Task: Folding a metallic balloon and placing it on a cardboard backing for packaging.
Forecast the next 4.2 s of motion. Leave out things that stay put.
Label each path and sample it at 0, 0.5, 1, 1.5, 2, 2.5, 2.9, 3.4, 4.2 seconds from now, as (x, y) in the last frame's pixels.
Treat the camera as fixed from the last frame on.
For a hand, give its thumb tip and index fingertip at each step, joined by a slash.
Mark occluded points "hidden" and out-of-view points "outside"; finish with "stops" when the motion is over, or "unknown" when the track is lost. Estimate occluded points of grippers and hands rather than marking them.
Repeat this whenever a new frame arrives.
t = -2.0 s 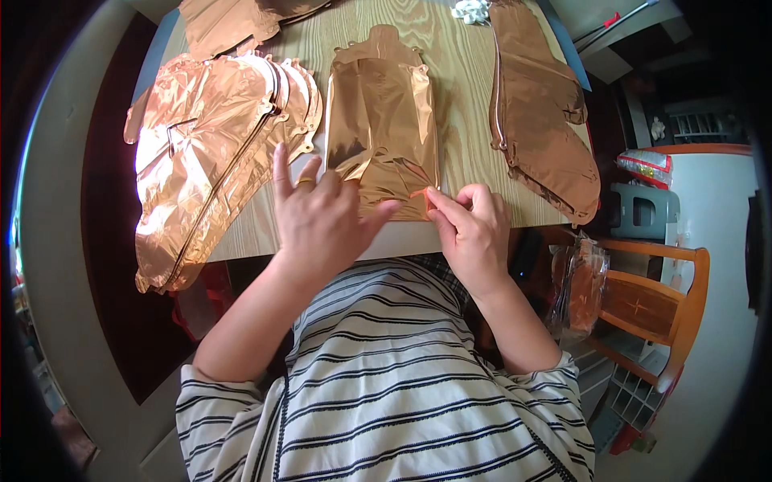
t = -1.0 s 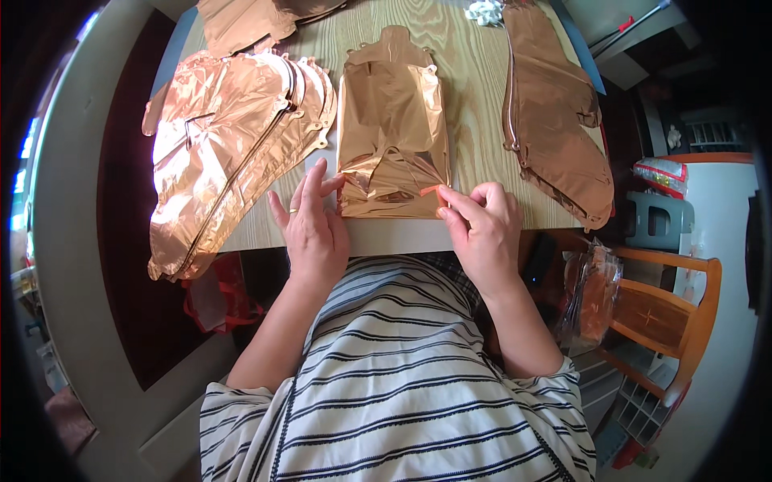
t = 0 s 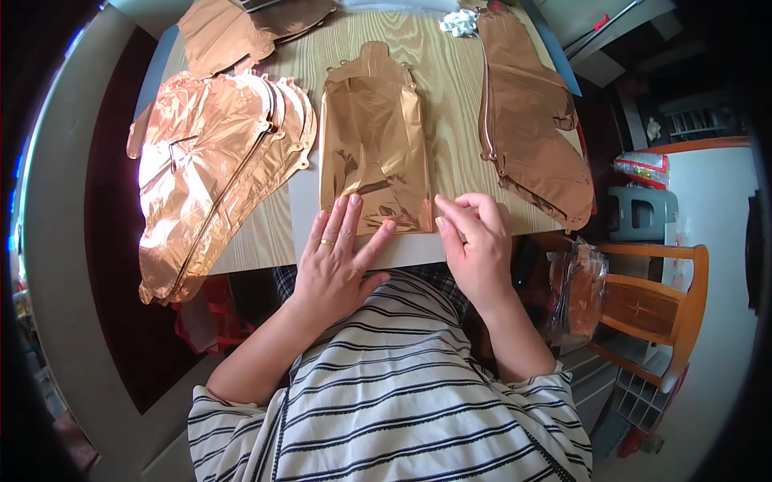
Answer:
rose-gold foil balloon: (375, 147) (373, 144) (375, 141) (375, 143) (376, 143) (371, 152) (405, 194) (409, 210) (403, 243)
white cardboard backing card: (368, 229) (368, 229) (368, 229) (368, 229) (368, 229) (368, 229) (382, 254) (385, 275) (391, 303)
left hand: (385, 277)/(394, 221) (386, 280)/(384, 220) (388, 283)/(392, 228) (388, 285)/(396, 223) (385, 286)/(394, 223) (356, 271)/(385, 235) (374, 321)/(397, 284) (343, 250)/(321, 194) (344, 266)/(333, 195)
right hand: (437, 224)/(438, 198) (358, 243)/(364, 178) (339, 224)/(313, 176) (352, 127)/(346, 73) (367, 153)/(357, 102) (473, 219)/(490, 236) (439, 262)/(428, 255) (450, 286)/(442, 270) (459, 259)/(474, 201)

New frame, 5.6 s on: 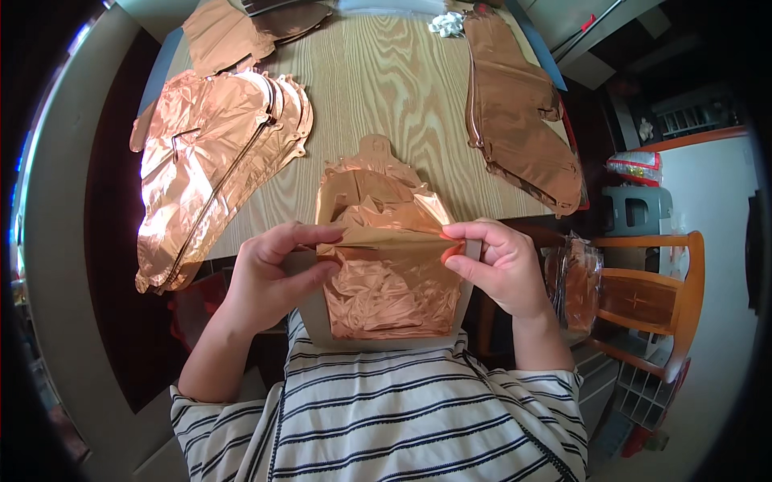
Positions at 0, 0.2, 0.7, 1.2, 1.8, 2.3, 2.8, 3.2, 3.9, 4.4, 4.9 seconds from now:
rose-gold foil balloon: (388, 247) (391, 259) (392, 288) (387, 257) (394, 196) (398, 200) (400, 204) (402, 205) (392, 203) stops
white cardboard backing card: (384, 301) (387, 304) (388, 315) (382, 279) (392, 224) (389, 223) (390, 228) (394, 228) (388, 233) (386, 227) (381, 226)
left hand: (332, 270)/(337, 235) (328, 276)/(332, 234) (324, 288)/(318, 273) (330, 215)/(319, 227) (403, 225)/(398, 164) (396, 211)/(393, 158) (396, 209)/(389, 161) (367, 203)/(367, 161) (351, 216)/(319, 172) (352, 217)/(327, 169) (356, 217)/(342, 164)
right hand: (449, 260)/(444, 232) (455, 264)/(450, 234) (458, 283)/(462, 270) (429, 204)/(434, 207) (456, 181)/(474, 178) (453, 222)/(446, 232) (444, 216)/(442, 229) (449, 220)/(446, 228) (445, 209)/(446, 221) (444, 202)/(454, 207) (439, 210)/(441, 182)

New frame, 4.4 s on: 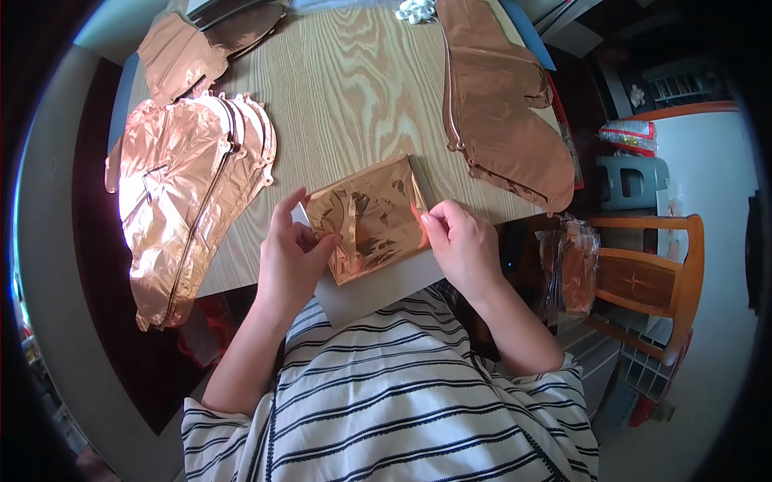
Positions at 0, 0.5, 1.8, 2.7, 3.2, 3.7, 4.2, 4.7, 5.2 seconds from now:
rose-gold foil balloon: (369, 219) (368, 219) (367, 216) (367, 222) (367, 229) (371, 231) (370, 235) (359, 237) (358, 229)
right hand: (425, 216)/(436, 220) (420, 223)/(421, 195) (431, 237)/(432, 257) (425, 238)/(429, 257) (422, 245)/(422, 253) (425, 251)/(432, 256) (431, 250)/(431, 257) (422, 247)/(420, 253) (422, 242)/(421, 250)

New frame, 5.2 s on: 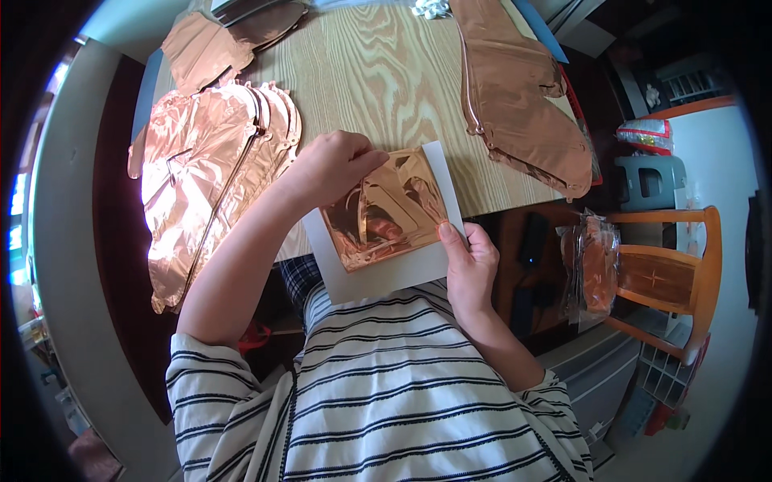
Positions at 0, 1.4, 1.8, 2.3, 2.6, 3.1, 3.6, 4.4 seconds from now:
rose-gold foil balloon: (381, 210) (391, 197) (396, 191) (388, 189) stops
white cardboard backing card: (382, 223) (388, 214) (393, 208) (385, 206) stops
left hand: (382, 156)/(359, 171) (363, 153)/(361, 144) (365, 143)/(366, 131) (344, 149)/(354, 134) (335, 153)/(350, 137) (333, 141)/(344, 112) (419, 201)/(399, 139) (416, 208)/(396, 142)
right hand: (445, 223)/(443, 233) (451, 219)/(447, 225) (456, 214)/(453, 224) (449, 211)/(446, 221) (449, 211)/(447, 223) (445, 210)/(448, 217) (446, 209)/(446, 217) (441, 216)/(460, 202)

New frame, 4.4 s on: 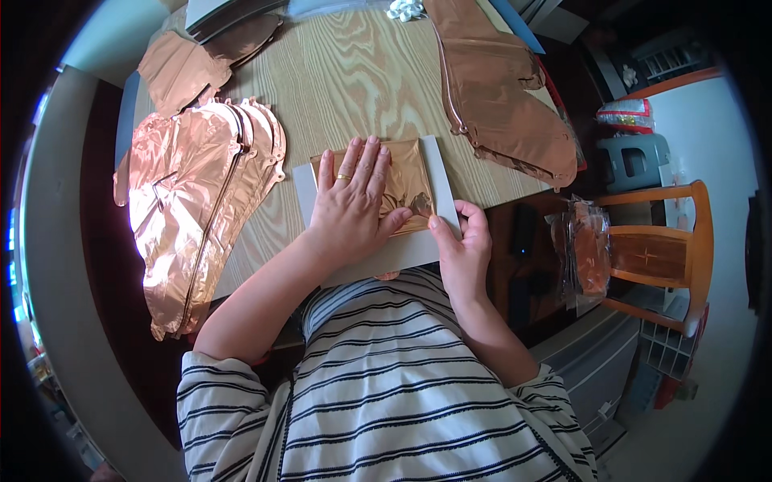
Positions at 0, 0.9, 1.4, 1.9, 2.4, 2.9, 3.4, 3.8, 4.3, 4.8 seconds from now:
rose-gold foil balloon: (376, 193) (369, 192) (359, 185) (355, 187) (359, 189) (350, 188) stops
white cardboard backing card: (378, 210) (366, 210) (360, 203) (357, 204) (359, 203) (355, 204) (356, 204) (351, 207) (355, 204) (353, 211)
left hand: (407, 212)/(381, 148) (393, 207)/(368, 144) (385, 209)/(359, 143) (374, 207)/(358, 144) (385, 204)/(353, 144) (376, 208)/(315, 160) (364, 207)/(304, 162) (342, 225)/(303, 177) (364, 204)/(332, 153) (367, 213)/(334, 158)
right hand: (432, 218)/(450, 202) (383, 273)/(392, 261) (396, 236)/(399, 214) (336, 194)/(363, 136) (353, 199)/(363, 139) (353, 194)/(367, 137) (356, 191)/(369, 137) (402, 124)/(395, 103) (368, 188)/(365, 140) (445, 222)/(457, 235)

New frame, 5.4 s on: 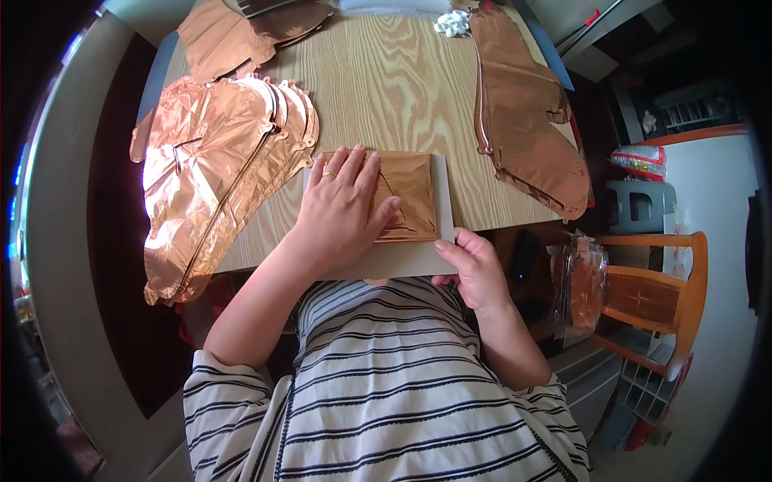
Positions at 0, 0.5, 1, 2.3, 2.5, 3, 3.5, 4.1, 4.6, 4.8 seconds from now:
rose-gold foil balloon: (379, 198) (376, 197) (372, 198) (380, 178) (390, 179) (404, 175) (399, 164) (394, 145) stops
white cardboard backing card: (379, 217) (387, 219) (554, 214) (377, 164) (386, 165) (402, 162) (400, 157) (396, 147) stops
left hand: (389, 200)/(371, 154) (385, 212)/(367, 156) (389, 221)/(364, 158) (331, 140)/(328, 122) (351, 134)/(342, 128) (372, 145)/(360, 120) (360, 132)/(354, 120) (349, 109)/(341, 92) (387, 138)/(383, 115) (392, 149)/(368, 112)
right hand: (439, 239)/(432, 245) (446, 243)/(439, 242) (604, 254)/(597, 245) (400, 157)/(393, 119) (413, 157)/(406, 120) (418, 157)/(425, 119) (399, 156)/(401, 112) (392, 144)/(396, 96) (390, 146)/(388, 98) (393, 146)/(390, 99)

